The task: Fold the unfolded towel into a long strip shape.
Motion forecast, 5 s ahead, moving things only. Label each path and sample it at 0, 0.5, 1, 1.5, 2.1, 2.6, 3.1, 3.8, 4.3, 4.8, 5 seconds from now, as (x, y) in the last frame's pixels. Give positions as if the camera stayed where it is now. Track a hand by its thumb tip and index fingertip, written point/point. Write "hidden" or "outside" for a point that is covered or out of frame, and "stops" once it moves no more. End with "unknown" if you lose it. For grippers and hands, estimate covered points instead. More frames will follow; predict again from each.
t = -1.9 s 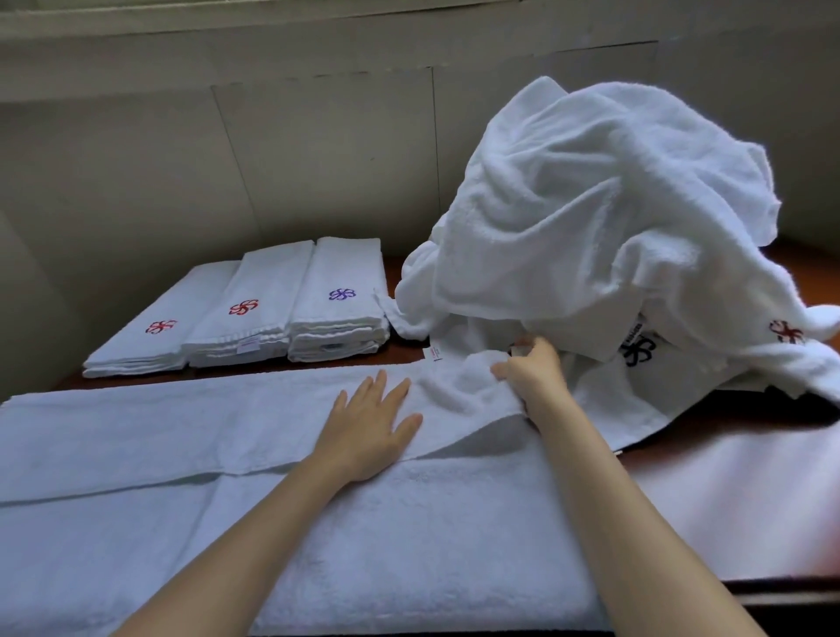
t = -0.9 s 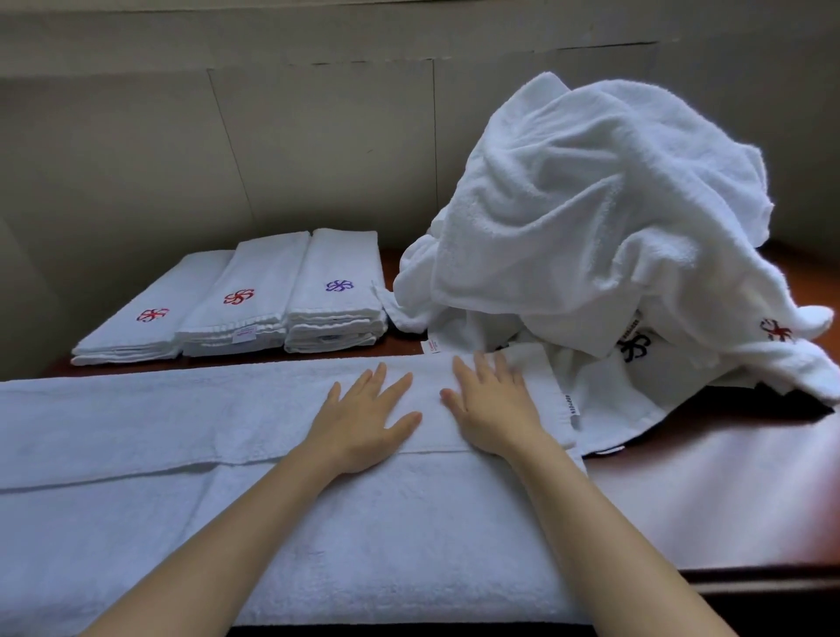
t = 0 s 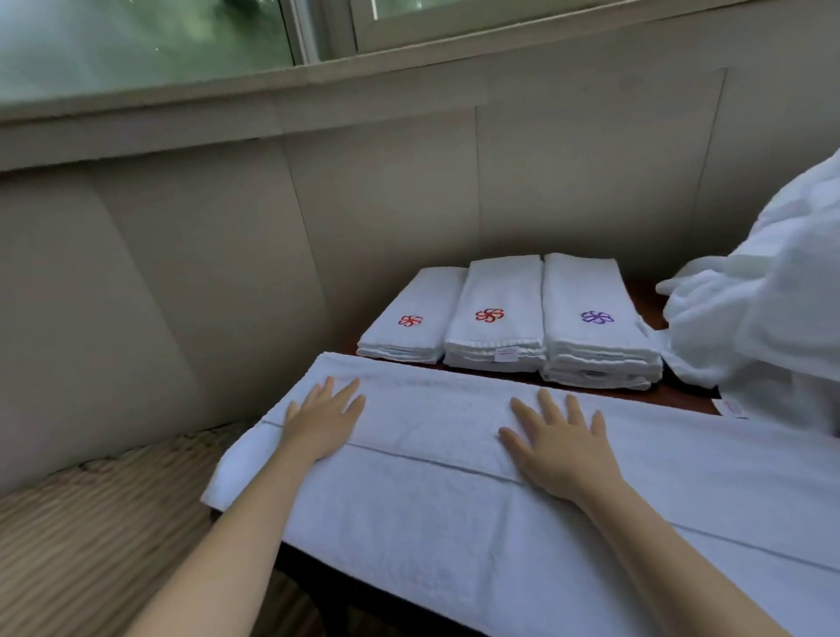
white towel with red flower logo: (512, 493) (512, 499) (544, 518) (537, 489) (483, 443) (504, 429) (547, 447) (554, 464) (544, 461) (580, 467) (593, 471)
left hand: (358, 396)/(357, 377) (365, 432)/(366, 404) (364, 596)/(374, 526) (300, 471)/(288, 485) (251, 382)/(261, 374) (302, 388)/(304, 366) (578, 425)/(554, 405) (614, 456)/(589, 417) (586, 413)/(586, 422) (609, 433)/(592, 413) (569, 461)/(559, 428)
right hand: (502, 427)/(512, 397) (514, 431)/(518, 430) outside/(519, 606) (557, 557)/(533, 531) (560, 423)/(577, 435) (549, 393)/(572, 401) (686, 449)/(678, 431) outside outside (670, 487)/(670, 437) (661, 483)/(664, 435)

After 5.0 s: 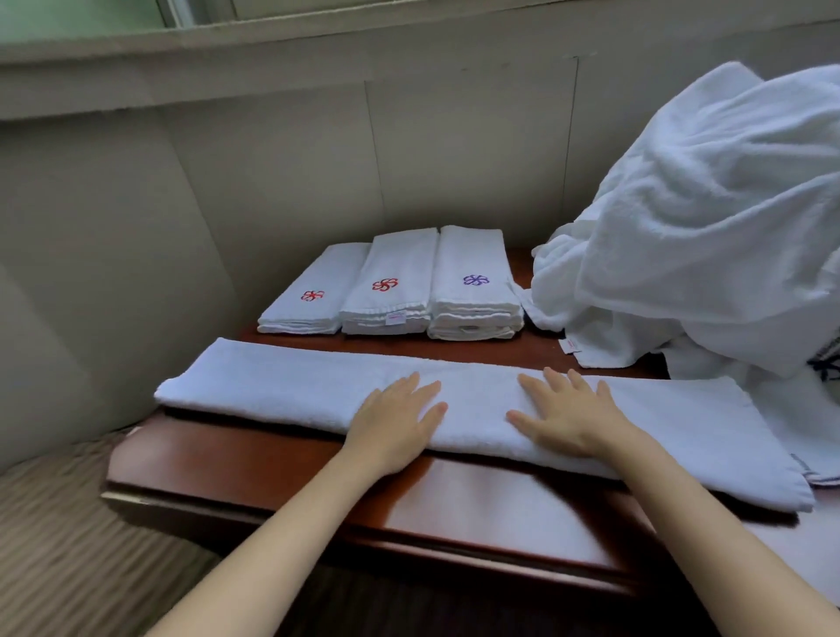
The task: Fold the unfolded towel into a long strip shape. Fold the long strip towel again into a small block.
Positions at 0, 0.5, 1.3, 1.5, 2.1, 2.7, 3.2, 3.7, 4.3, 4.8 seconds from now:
white towel with red flower logo: (466, 410) (471, 408) (507, 401) (548, 422) (556, 412) (549, 419) (545, 415) (600, 419) (568, 422) (567, 416)
left hand: (439, 401)/(436, 376) (188, 407)/(146, 409) (455, 408)/(482, 383) (490, 458)/(519, 438) (494, 434)/(544, 399) (641, 381)/(621, 359) (667, 364)/(666, 367) (585, 360)/(569, 369) (470, 363)/(430, 344) (464, 387)/(426, 351)
right hand: (509, 409)/(519, 373) (441, 424)/(444, 385) (589, 316)/(522, 355) (594, 412)/(579, 397) (627, 372)/(644, 326) (689, 410)/(659, 377) (669, 359)/(641, 367) (788, 395)/(800, 367) (744, 405)/(754, 380) (572, 398)/(576, 396)

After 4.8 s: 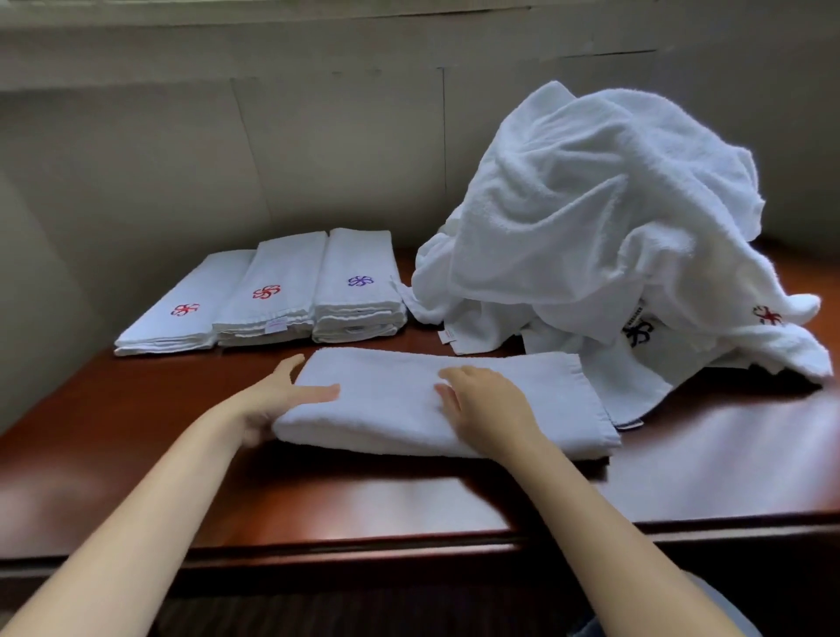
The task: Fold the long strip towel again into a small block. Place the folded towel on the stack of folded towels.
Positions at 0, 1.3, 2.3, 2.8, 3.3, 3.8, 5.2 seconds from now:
white towel with red flower logo: (440, 401) (394, 431) (288, 363) (173, 276) (190, 286) (185, 289) (192, 273)
white towel with red flower logo: (610, 217) (610, 217) (610, 217) hidden hidden hidden (591, 229)
left hand: (341, 386)/(307, 355) (331, 476)/(314, 440) (249, 346)/(294, 289) (147, 280)/(152, 302) (166, 304)/(161, 295) (180, 301)/(156, 282) (494, 251)/(497, 239)
right hand: (438, 383)/(446, 381) (463, 393)/(482, 365) (352, 325)/(363, 237) (213, 254)/(219, 234) (234, 268)/(244, 251) (230, 275)/(234, 269) (631, 219)/(647, 175)

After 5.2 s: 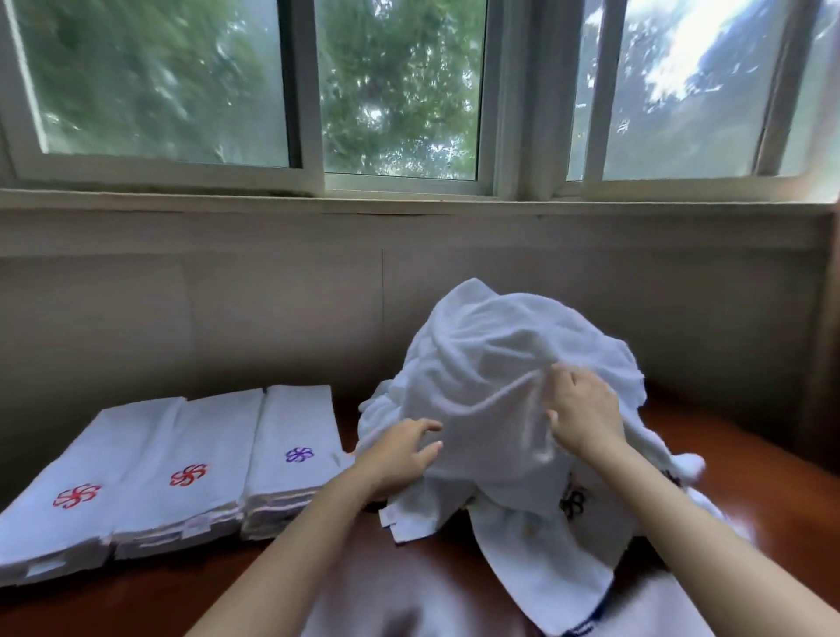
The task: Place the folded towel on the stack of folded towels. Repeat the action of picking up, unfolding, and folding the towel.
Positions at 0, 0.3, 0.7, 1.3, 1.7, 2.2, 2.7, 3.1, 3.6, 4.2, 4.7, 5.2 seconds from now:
white towel with red flower logo: (518, 394) (516, 398) (535, 453) (388, 605) outside outside (286, 589) (315, 612) (334, 622) outside (318, 545) (218, 601)
left hand: (440, 442)/(441, 424) (508, 449)/(495, 461) (506, 459)/(521, 469) (292, 562)/(300, 550) outside (203, 600)/(243, 541) (113, 521)/(113, 451) (227, 581)/(244, 545) outside outside/(368, 587) (106, 361)/(95, 372) outside
right hand: (552, 406)/(558, 368) (601, 428)/(606, 398) (575, 458)/(599, 478) (413, 634)/(423, 601) outside (378, 542)/(362, 517) (439, 473)/(443, 448) (407, 547)/(417, 487) (454, 476)/(447, 464) outside/(303, 627) (453, 434)/(446, 420) outside

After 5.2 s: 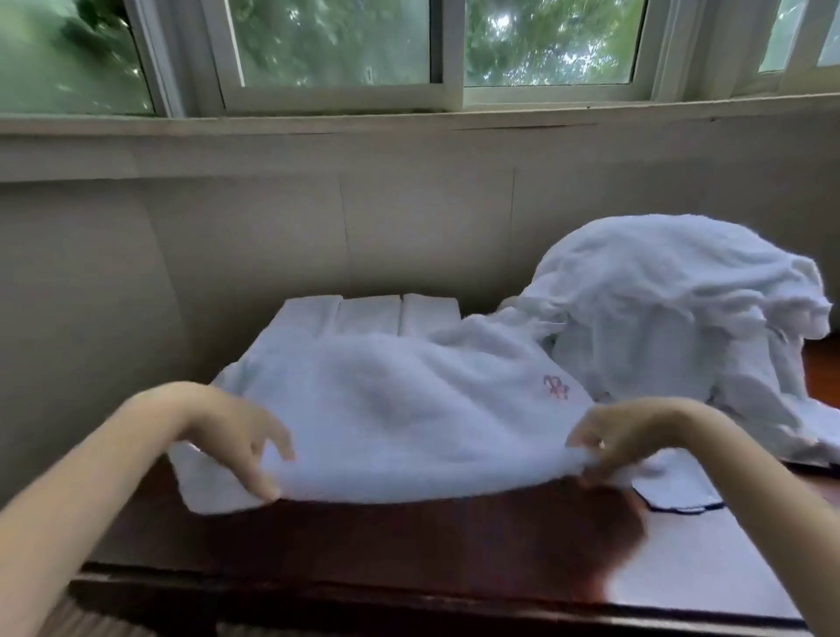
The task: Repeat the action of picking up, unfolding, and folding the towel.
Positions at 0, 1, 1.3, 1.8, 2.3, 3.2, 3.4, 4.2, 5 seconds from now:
white towel with red flower logo: (400, 414) (401, 528) (395, 519) (398, 509) (390, 507) (385, 519) (386, 508) (460, 503) (423, 502)
left hand: (280, 492)/(280, 469) (342, 444)/(343, 426) (272, 435)/(281, 407) (256, 437)/(254, 443) (228, 432)/(241, 426) (402, 438)/(399, 432) (524, 433)/(510, 415) (566, 425)/(578, 429) (496, 458)/(492, 426)
right hand: (584, 483)/(585, 480) (491, 451)/(467, 406) (515, 435)/(508, 429) (540, 416)/(531, 408) (540, 427)/(523, 417) (569, 432)/(577, 407) (608, 448)/(594, 452) (629, 443)/(630, 418) (642, 425)/(644, 381)

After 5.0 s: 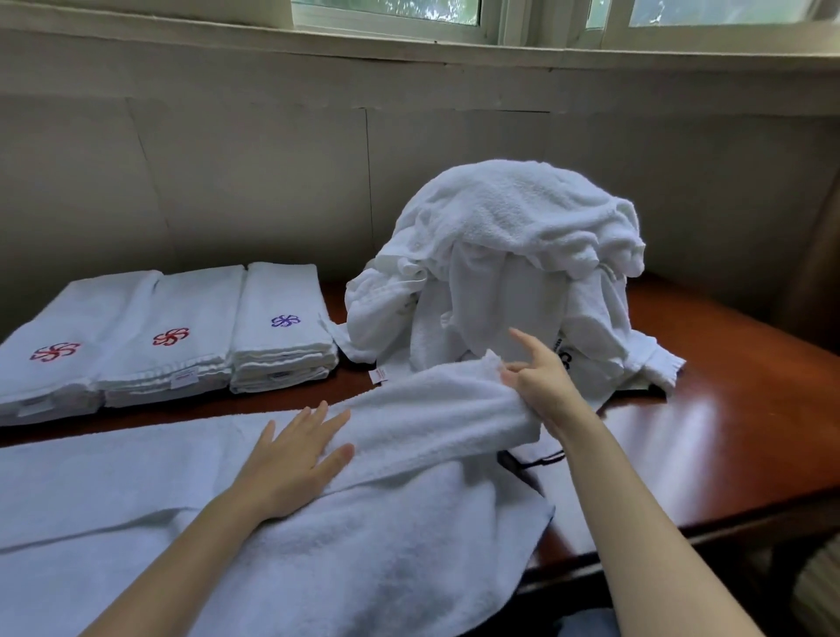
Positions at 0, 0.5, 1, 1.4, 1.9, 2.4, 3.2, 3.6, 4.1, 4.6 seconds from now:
white towel with red flower logo: (262, 519) (271, 513) (314, 493) (328, 488) (350, 496) (322, 513) (272, 541) (248, 555) (235, 496) (239, 464)
left hand: (351, 445)/(350, 406) (345, 413)/(333, 415) (489, 357)/(480, 377) (475, 309)/(473, 322) (493, 362)/(487, 351) (467, 422)/(459, 390) (148, 525)/(136, 475) outside/(181, 632) outside outside
right hand: (500, 378)/(500, 333) (515, 412)/(506, 395) (465, 404)/(452, 393) (478, 381)/(468, 392) (545, 442)/(556, 434) (550, 406)/(556, 415) (365, 459)/(359, 444) outside/(225, 625) (394, 445)/(370, 423) (373, 389)/(392, 400)

